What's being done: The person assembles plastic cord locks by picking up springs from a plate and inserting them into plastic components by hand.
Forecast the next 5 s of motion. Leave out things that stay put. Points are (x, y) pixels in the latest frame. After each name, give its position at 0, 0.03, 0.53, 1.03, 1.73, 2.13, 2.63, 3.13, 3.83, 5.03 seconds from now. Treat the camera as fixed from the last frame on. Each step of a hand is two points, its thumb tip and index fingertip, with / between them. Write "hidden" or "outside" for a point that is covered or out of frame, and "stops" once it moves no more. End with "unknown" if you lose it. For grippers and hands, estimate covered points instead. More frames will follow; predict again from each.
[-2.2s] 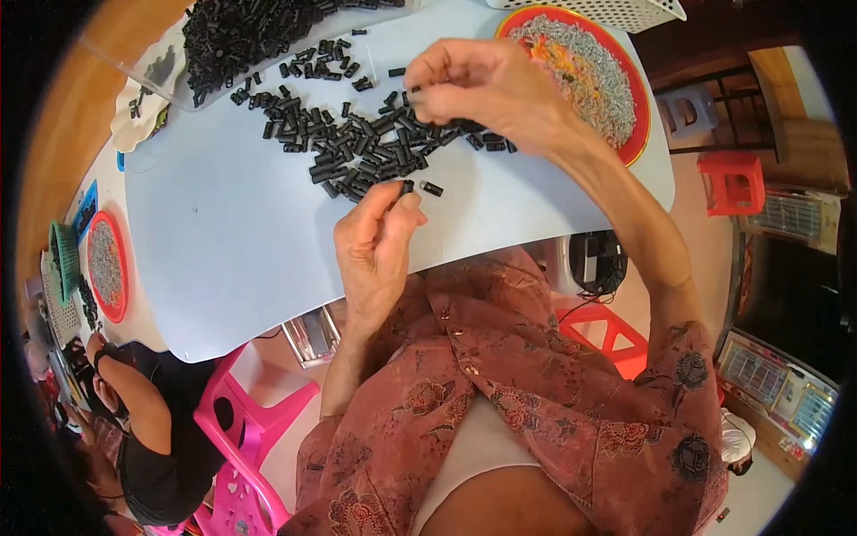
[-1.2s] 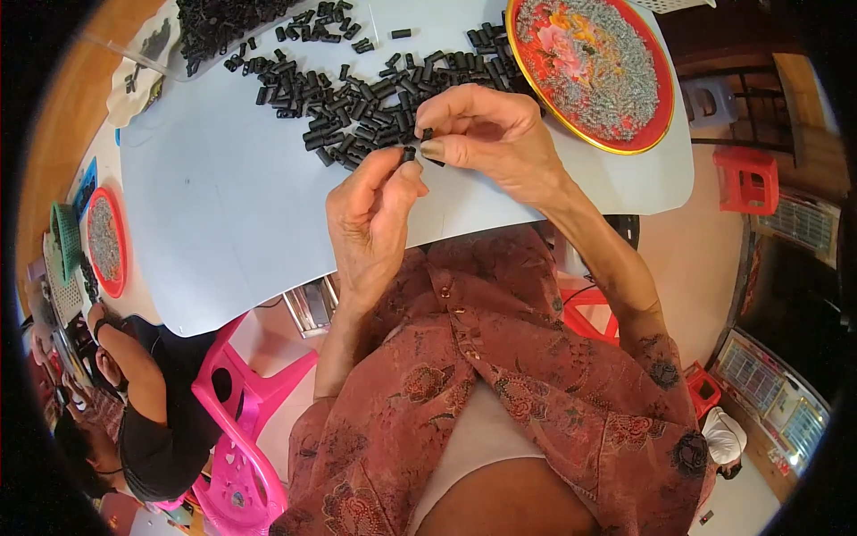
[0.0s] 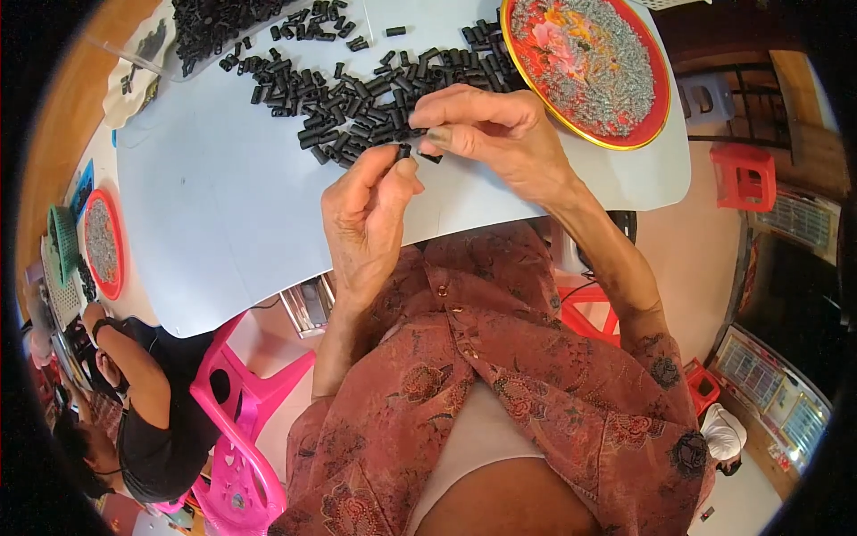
black cord lock plunger: (416, 133) (417, 133) (413, 141) (411, 142) (410, 134) (398, 131) (397, 137) (393, 141) hidden hidden
left hand: (404, 165)/(410, 160) (404, 165)/(410, 160) (407, 168)/(410, 161) (414, 169)/(410, 159) (409, 167)/(412, 153) (396, 159)/(399, 145) (389, 154)/(394, 146) (374, 151)/(400, 154) (373, 165)/(401, 170) (403, 163)/(420, 164)
right hand: (438, 139)/(417, 118) (439, 139)/(418, 117) (433, 133)/(419, 109) (431, 138)/(416, 121) (434, 152)/(409, 121) (410, 164)/(384, 119) (405, 162)/(391, 125) (405, 158)/(389, 123) (459, 91)/(457, 47) (408, 48)/(382, 32)

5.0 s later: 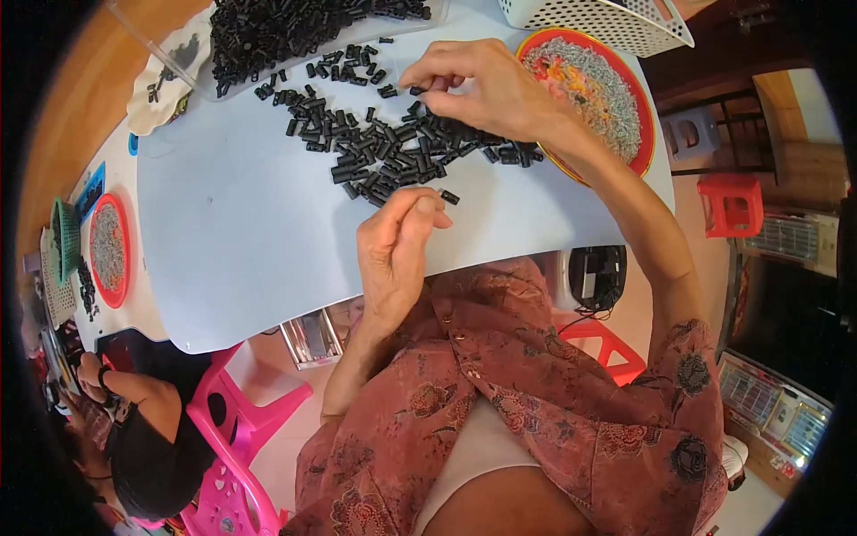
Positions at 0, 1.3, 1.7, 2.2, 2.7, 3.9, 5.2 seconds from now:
black cord lock housing: (418, 90) (452, 178) (445, 187) (437, 198) (437, 200) (444, 195) (417, 202)
small metal spring: hidden hidden hidden hidden hidden (446, 182) (422, 200)
left hand: (427, 203)/(440, 205) (445, 191)/(442, 169) (439, 190)/(433, 175) (435, 212)/(434, 199) (436, 212)/(431, 197) (444, 210)/(442, 197) (422, 220)/(415, 202)
right hand: (432, 99)/(410, 82) (463, 172)/(455, 163) (457, 182)/(452, 174) (562, 93)/(562, 83) (567, 79)/(565, 73) (461, 180)/(449, 172) (385, 65)/(384, 62)

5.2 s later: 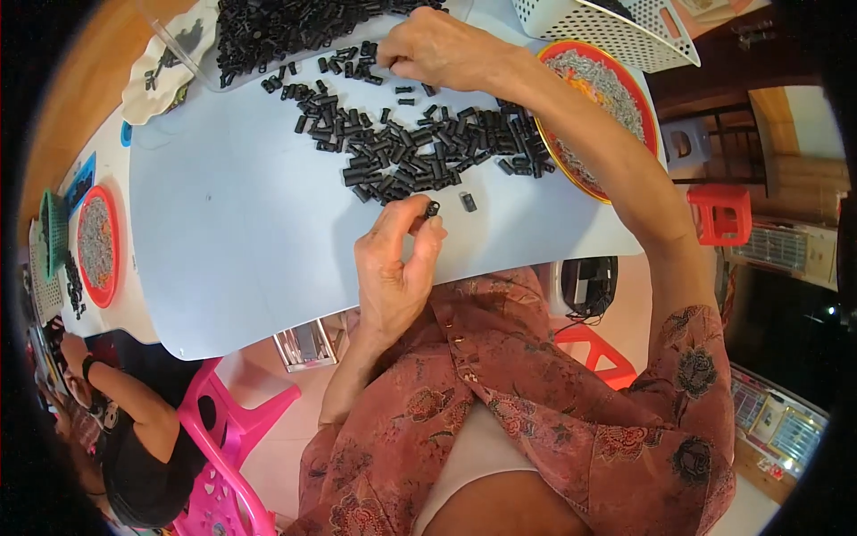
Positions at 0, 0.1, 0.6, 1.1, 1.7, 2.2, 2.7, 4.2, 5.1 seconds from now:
black cord lock housing: (431, 209) (433, 207) (427, 206) (449, 204) (451, 205) (446, 210) (447, 199) (438, 197) hidden
small metal spring: (434, 206) (436, 204) (429, 204) (451, 201) hidden hidden hidden hidden hidden
black cord lock plunger: hidden (390, 47) (450, 178) (462, 190) (456, 199) (452, 194) (448, 189) (438, 186) hidden
left hand: (434, 227)/(427, 208) (433, 226)/(427, 207) (430, 222)/(427, 206) (448, 218)/(447, 201) (450, 219)/(445, 205) (447, 216)/(453, 211) (444, 210)/(449, 202) (425, 192)/(436, 205) (445, 207)/(453, 210)
right hand: (398, 65)/(398, 61) (410, 63)/(408, 57) (464, 181)/(449, 171) (476, 188)/(463, 181) (468, 192)/(461, 189) (463, 201)/(457, 196) (461, 219)/(443, 178) (442, 207)/(448, 180) outside

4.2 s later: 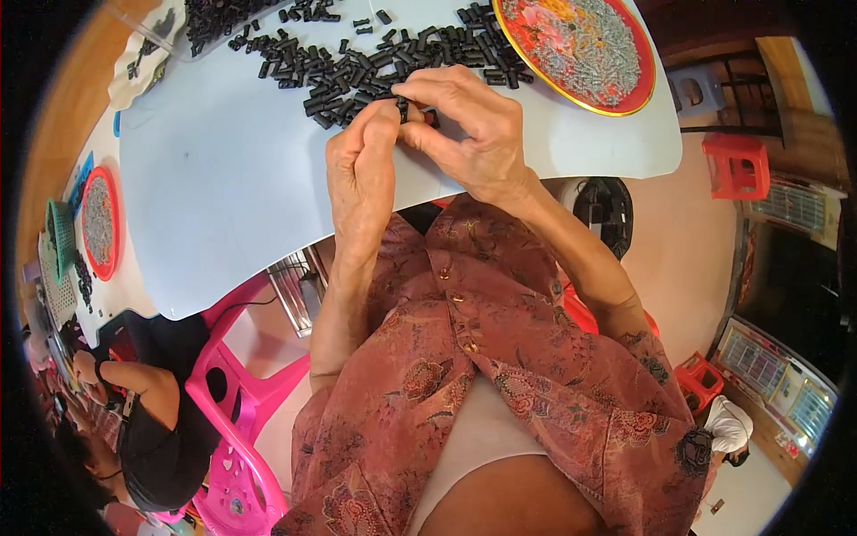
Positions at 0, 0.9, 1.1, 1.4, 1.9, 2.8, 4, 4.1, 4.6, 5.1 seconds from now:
black cord lock housing: (383, 16) (383, 16) (383, 16) (385, 33) (390, 67) hidden (404, 139) (403, 138) (395, 110) (395, 108)
small metal spring: hidden hidden hidden hidden hidden hidden hidden hidden (388, 73) (391, 97)
left hand: (387, 110)/(404, 126) (411, 125)/(424, 130) (414, 126)/(424, 132) unknown
right hand: (409, 126)/(406, 93) outside outside (392, 15)/(384, 3) (400, 59)/(389, 60) (406, 91)/(399, 86) (545, 12)/(548, 7) (539, 7)/(538, 2) (410, 77)/(393, 62) (406, 93)/(391, 78)

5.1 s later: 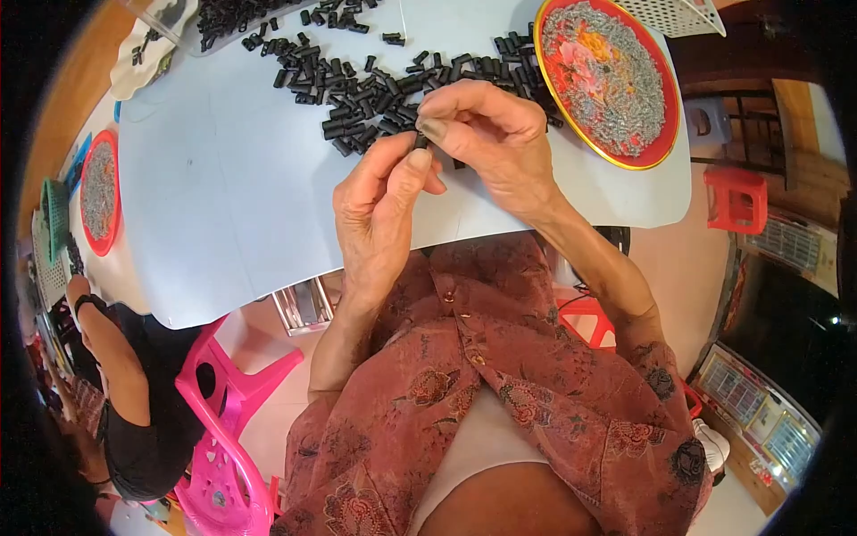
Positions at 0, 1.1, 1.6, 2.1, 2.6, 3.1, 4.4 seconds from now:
black cord lock housing: (420, 141) (433, 150) (427, 148) (434, 151) (435, 153) (429, 153) (424, 156)
black cord lock plunger: (392, 39) (385, 34) (445, 105) (470, 133) (438, 143) (433, 144) hidden
left hand: (421, 159)/(428, 142) (432, 168)/(438, 150) (422, 167)/(429, 148) (427, 166)/(434, 149) (434, 168)/(435, 152) (430, 166)/(432, 152) (423, 162)/(435, 169)
right hand: (435, 127)/(421, 110) (398, 29)/(388, 27) (459, 119)/(456, 105) (478, 123)/(459, 114) (445, 124)/(434, 114) (440, 127)/(433, 122) (425, 150)/(416, 134)

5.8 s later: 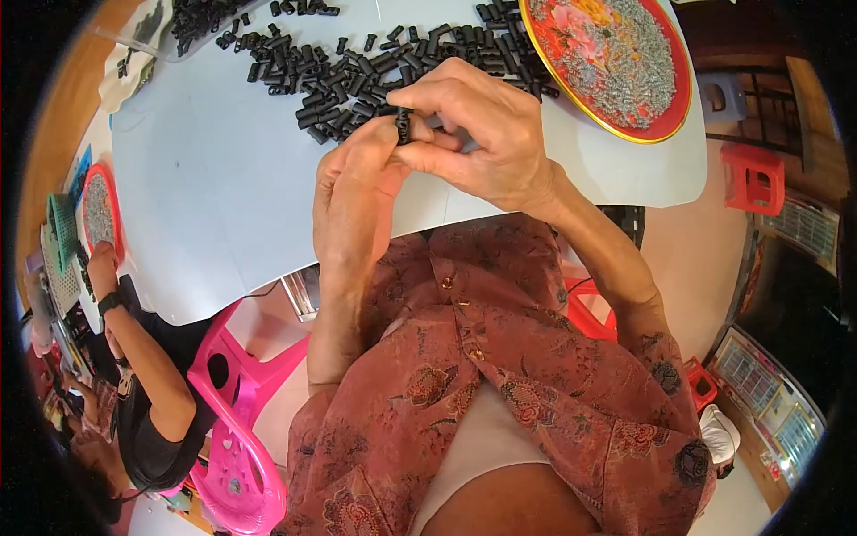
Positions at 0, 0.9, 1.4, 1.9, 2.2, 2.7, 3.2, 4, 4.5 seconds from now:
black cord lock housing: (403, 134) (417, 132) (430, 129) (425, 130) (427, 136) (436, 126) (433, 124) (432, 130) (410, 130)
black cord lock plunger: (402, 117) (412, 121) (418, 118) (424, 115) (427, 118) (437, 115) (435, 117) (432, 118) (410, 113)
left hand: (379, 128)/(418, 121) (400, 134)/(433, 125) (415, 129)/(446, 126) (404, 132)/(430, 113) (408, 132)/(436, 117) (427, 142)/(430, 123) (417, 137)/(433, 119) (408, 128)/(441, 130) (393, 116)/(435, 124)
right hand: (412, 143)/(403, 102) (421, 111)/(411, 105) (433, 116)/(423, 99) (437, 139)/(420, 96) (435, 141)/(424, 97) (430, 145)/(429, 98) (436, 144)/(436, 101) (438, 143)/(440, 102) (419, 146)/(417, 105)

